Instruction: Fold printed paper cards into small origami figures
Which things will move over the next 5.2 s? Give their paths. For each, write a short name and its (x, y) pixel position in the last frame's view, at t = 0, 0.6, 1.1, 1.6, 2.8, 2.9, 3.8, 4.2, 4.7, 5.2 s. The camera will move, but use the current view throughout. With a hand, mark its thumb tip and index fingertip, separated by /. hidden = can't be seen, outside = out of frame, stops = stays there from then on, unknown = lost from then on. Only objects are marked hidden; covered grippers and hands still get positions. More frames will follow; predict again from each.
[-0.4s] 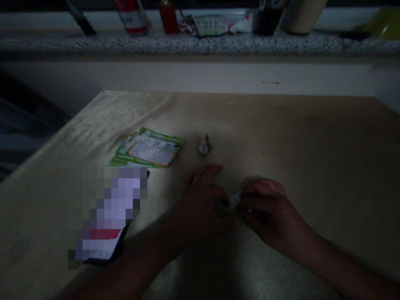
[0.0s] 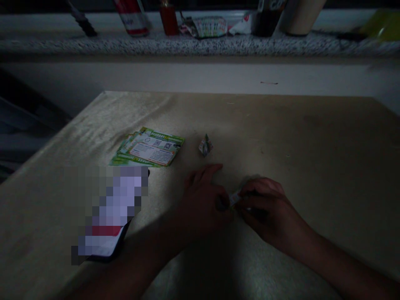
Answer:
partly folded green and white printed paper: (236, 199) (244, 200) (243, 194) (241, 211) (240, 229) (239, 229) (240, 224) stops
left hand: (228, 212)/(227, 205) (227, 211)/(228, 206) (235, 210)/(231, 207) (247, 201)/(245, 204) (255, 218)/(249, 221) (253, 217)/(248, 220) (251, 214)/(243, 219) (253, 213)/(245, 219) (250, 212)/(243, 218) (253, 215)/(249, 213)
right hand: (240, 209)/(236, 210) (256, 199)/(254, 184) (255, 188)/(255, 185) (252, 200)/(249, 198) (250, 220)/(249, 218) (250, 220)/(249, 216) (251, 215)/(253, 216) (253, 216)/(255, 215) (252, 214)/(257, 222) (255, 217)/(266, 225)

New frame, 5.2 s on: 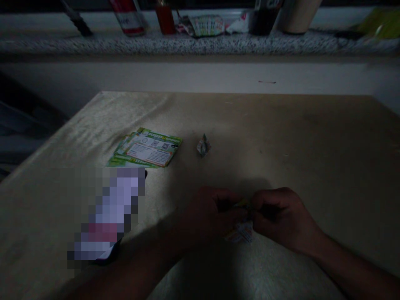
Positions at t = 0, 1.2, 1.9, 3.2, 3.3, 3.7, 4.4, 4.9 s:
partly folded green and white printed paper: (241, 225) (235, 204) (230, 180) (237, 193) (237, 193) (236, 192) (234, 188) (236, 188)
left hand: (251, 216)/(247, 214) (236, 191)/(226, 190) (222, 210)/(221, 196) (221, 210)/(226, 197) (220, 207)/(223, 198) (222, 202)/(225, 198) (221, 197)/(221, 198) (223, 198)/(220, 196)
right hand: (253, 218)/(264, 226) (247, 209)/(245, 195) (252, 208)/(246, 195) (248, 206)/(239, 194) (247, 208)/(239, 194) (245, 206)/(238, 195) (247, 197)/(243, 194) (248, 199)/(247, 189)

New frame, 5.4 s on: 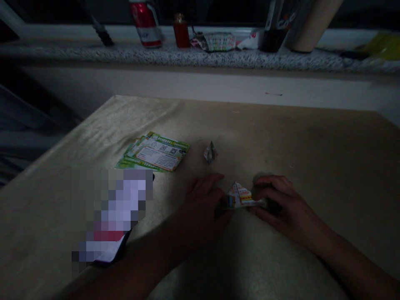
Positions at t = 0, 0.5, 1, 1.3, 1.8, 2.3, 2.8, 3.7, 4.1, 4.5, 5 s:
left hand: (226, 211)/(224, 206) (227, 201)/(224, 202) (226, 196)/(223, 198) (227, 195)/(223, 197) (228, 194)/(223, 196) (228, 195)/(223, 197) (230, 201)/(240, 198) (235, 203)/(240, 200) stops
right hand: (254, 207)/(255, 201) (252, 199)/(253, 202) (251, 195)/(254, 202) (249, 194)/(255, 202) (248, 193)/(257, 203) (248, 193)/(256, 202) (248, 193)/(255, 202) (256, 204)/(251, 200) (256, 202)/(249, 199) (249, 209)/(242, 203) (247, 211)/(242, 205)

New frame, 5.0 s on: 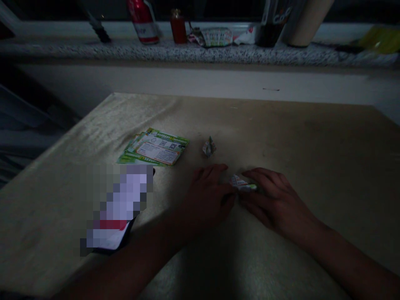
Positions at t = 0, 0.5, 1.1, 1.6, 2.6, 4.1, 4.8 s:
left hand: (232, 196)/(237, 192) (233, 195)/(237, 190) (232, 196)/(238, 192) (232, 195)/(237, 191) (237, 194)/(239, 190) (217, 194)/(217, 194) (231, 193)/(231, 191)
right hand: (245, 202)/(241, 197) (254, 200)/(252, 199) (268, 193)/(263, 192) (247, 201)/(239, 192) (246, 201)/(235, 186) (246, 201)/(237, 188) (248, 191)/(244, 186)

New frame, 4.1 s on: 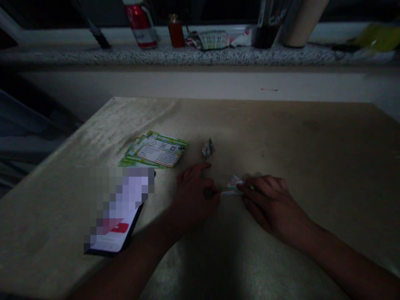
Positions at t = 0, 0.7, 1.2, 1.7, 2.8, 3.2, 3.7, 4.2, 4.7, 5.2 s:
partly folded green and white printed paper: (234, 187) (239, 186) (242, 186) (247, 185) (251, 193) (237, 212) (245, 198) (243, 198) (245, 195) (243, 193)
left hand: (218, 195)/(217, 195) (231, 193)/(231, 191) (245, 194)/(236, 170) (250, 186)/(239, 189) (243, 194)/(248, 197) (240, 197)/(253, 193) (233, 196)/(238, 197) (225, 179)/(234, 181) (254, 208)/(248, 198) (245, 199)/(244, 202)
right hand: (246, 202)/(237, 188) (247, 192)/(244, 187) (250, 189)/(252, 193) (258, 188)/(258, 191) (259, 201)/(257, 204) (255, 204)/(256, 211) (256, 206)/(259, 214) (262, 200)/(265, 206) (261, 199)/(261, 201) (263, 201)/(264, 204)

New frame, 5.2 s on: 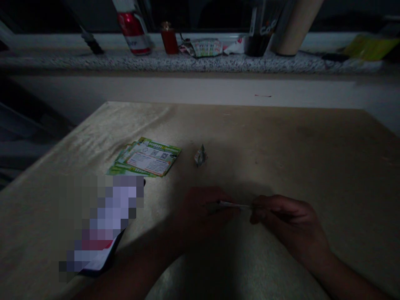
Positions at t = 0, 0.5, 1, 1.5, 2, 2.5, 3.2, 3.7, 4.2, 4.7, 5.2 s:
partly folded green and white printed paper: (234, 205) (238, 217) (241, 187) (228, 193) (228, 194) (233, 203) (240, 224) (238, 228) (242, 237) (242, 235) (235, 221)
left hand: (236, 211)/(235, 214) (234, 215)/(241, 217) (227, 202)/(226, 180) (240, 210)/(241, 209) (240, 210)/(242, 210) (247, 221)/(240, 228) (248, 242)/(230, 248) (243, 220)/(241, 226) (241, 241)/(244, 246) (238, 240)/(239, 244) (240, 227)/(240, 232)
right hand: (254, 214)/(256, 217) (257, 224)/(257, 218) (262, 206)/(266, 200) (246, 213)/(247, 199) (248, 214)/(248, 224) (255, 220)/(263, 236) (247, 213)/(249, 216) (246, 217)/(251, 221) (247, 232)/(249, 248) (251, 242)/(254, 255) (252, 228)/(251, 235)

